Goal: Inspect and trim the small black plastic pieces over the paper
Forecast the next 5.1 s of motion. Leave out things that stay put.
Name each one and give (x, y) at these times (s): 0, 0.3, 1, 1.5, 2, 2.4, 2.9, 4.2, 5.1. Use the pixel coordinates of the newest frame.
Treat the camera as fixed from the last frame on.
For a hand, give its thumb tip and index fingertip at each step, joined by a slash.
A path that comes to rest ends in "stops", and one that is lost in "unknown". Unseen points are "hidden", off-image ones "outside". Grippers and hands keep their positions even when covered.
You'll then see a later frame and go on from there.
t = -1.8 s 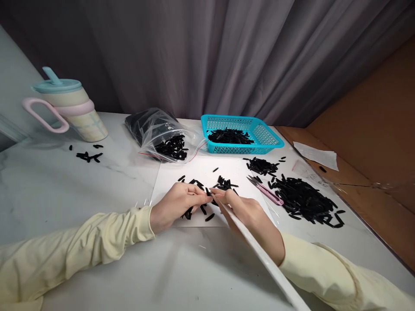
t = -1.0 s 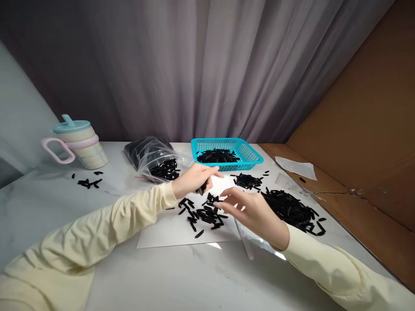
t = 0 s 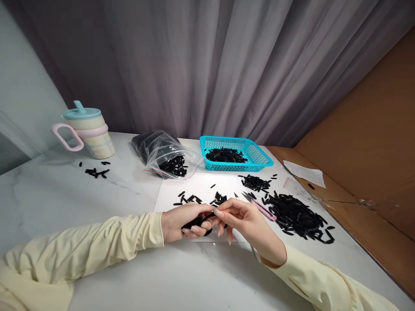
small black plastic piece: (213, 212) (211, 218) (221, 212) (223, 215) (223, 213) (222, 213) stops
left hand: (219, 208)/(214, 222) (222, 212)/(215, 223) (216, 216)/(220, 210) (218, 219)/(221, 223) (219, 220)/(222, 221) (218, 219)/(220, 226) (214, 216)/(220, 212) stops
right hand: (215, 210)/(217, 217) (214, 218)/(216, 226) (227, 212)/(225, 216) (228, 210)/(229, 219) (230, 207)/(230, 214) (229, 207)/(230, 216) (231, 206)/(231, 216) (226, 214)/(228, 219) (227, 212)/(227, 210)

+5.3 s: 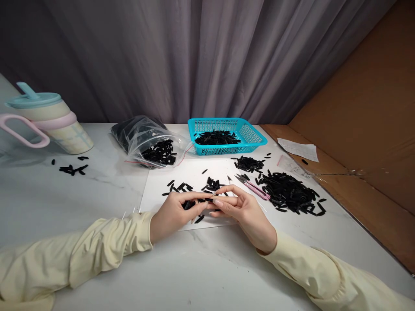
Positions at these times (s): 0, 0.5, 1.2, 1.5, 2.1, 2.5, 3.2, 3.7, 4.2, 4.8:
handful of black plastic pieces: (189, 205) (188, 203) (189, 203) (188, 202) (185, 200) (188, 209) (187, 211) (188, 210) (189, 212) (191, 219)
small black plastic piece: (209, 200) (208, 199) (228, 127) hidden hidden hidden hidden hidden hidden hidden
left hand: (206, 203)/(213, 198) (207, 202)/(211, 193) (201, 188)/(206, 187) (199, 187)/(205, 187) (202, 190)/(209, 195) (207, 209)/(215, 203) (206, 210)/(215, 204) (208, 207)/(214, 204) (209, 209)/(215, 202) (208, 215)/(217, 198)
right hand: (216, 199)/(218, 194) (215, 201)/(218, 189) (229, 135)/(231, 122) (203, 193)/(208, 193) (216, 206)/(215, 213) (220, 207)/(216, 213) (217, 208)/(216, 222) (219, 208)/(217, 219) (219, 200)/(221, 221) (219, 194)/(209, 204)

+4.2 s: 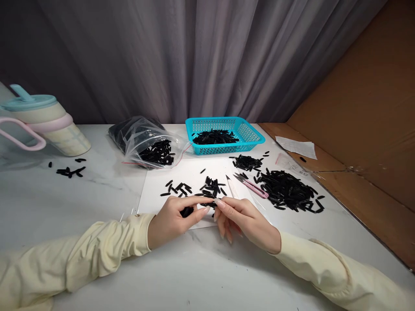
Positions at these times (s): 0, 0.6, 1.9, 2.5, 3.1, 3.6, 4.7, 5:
left hand: (207, 209)/(213, 201) (206, 215)/(215, 198) (207, 209)/(212, 204) (205, 206)/(210, 202) (205, 206)/(211, 202) (205, 206)/(211, 201) (207, 208)/(208, 216) (207, 211)/(210, 219)
right hand: (216, 200)/(219, 220) (217, 194)/(207, 204) (218, 208)/(213, 198) (215, 209)/(218, 205) (218, 204)/(214, 207) (218, 203)/(213, 207) (214, 211)/(215, 219) (214, 212)/(218, 218)

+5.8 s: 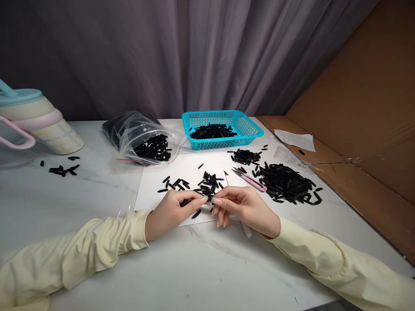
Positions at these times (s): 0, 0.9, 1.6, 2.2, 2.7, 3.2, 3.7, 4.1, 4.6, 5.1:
left hand: (204, 200)/(204, 210) (205, 194)/(204, 207) (205, 197)/(203, 209) (204, 196)/(205, 204) (205, 195)/(209, 201) stops
right hand: (212, 199)/(215, 208) (213, 188)/(216, 206) (212, 198)/(215, 204) (213, 197)/(217, 201) (215, 199)/(214, 199) (214, 200)/(214, 196) (211, 205)/(214, 199) stops

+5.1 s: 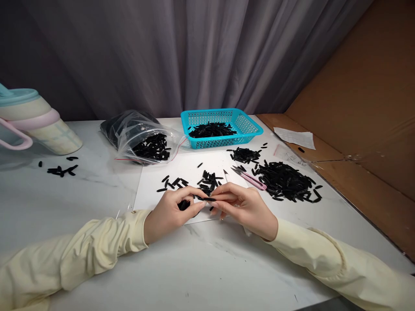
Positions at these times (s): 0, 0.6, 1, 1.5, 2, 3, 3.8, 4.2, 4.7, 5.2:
handful of black plastic pieces: (184, 205) (184, 205) (181, 197) (179, 197) (177, 200) hidden (183, 200) stops
small black plastic piece: (208, 199) (211, 201) (220, 171) hidden hidden hidden hidden hidden hidden hidden
left hand: (203, 203)/(207, 199) (204, 204)/(208, 202) (202, 189)/(206, 199) (188, 172)/(203, 186) (184, 165)/(183, 193) (204, 194)/(207, 204) (202, 198)/(207, 198) (202, 197)/(207, 198) (199, 193)/(207, 197) (200, 194)/(207, 197)
right hand: (212, 202)/(213, 199) (214, 203)/(212, 201) (233, 172)/(219, 170) (207, 152)/(199, 156) (182, 190)/(177, 197) (209, 206)/(208, 200) (211, 198)/(216, 196) stops

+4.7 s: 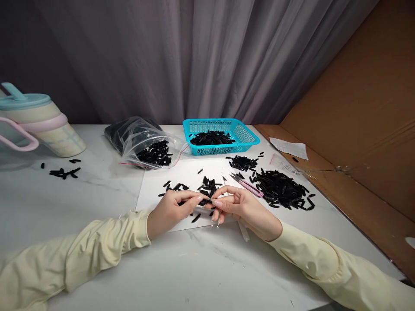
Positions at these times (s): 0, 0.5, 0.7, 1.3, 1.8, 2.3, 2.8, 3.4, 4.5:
left hand: (200, 198)/(207, 202) (201, 199)/(207, 202) (200, 198)/(206, 202) (200, 198)/(207, 204) (201, 202)/(208, 199) (202, 204)/(207, 199) stops
right hand: (213, 201)/(216, 201) (213, 200)/(216, 201) (214, 200)/(215, 201) (213, 200)/(215, 201) (213, 200)/(215, 201) (213, 201)/(215, 200) (213, 203)/(215, 198) (212, 204)/(213, 192) (220, 203)/(218, 195)

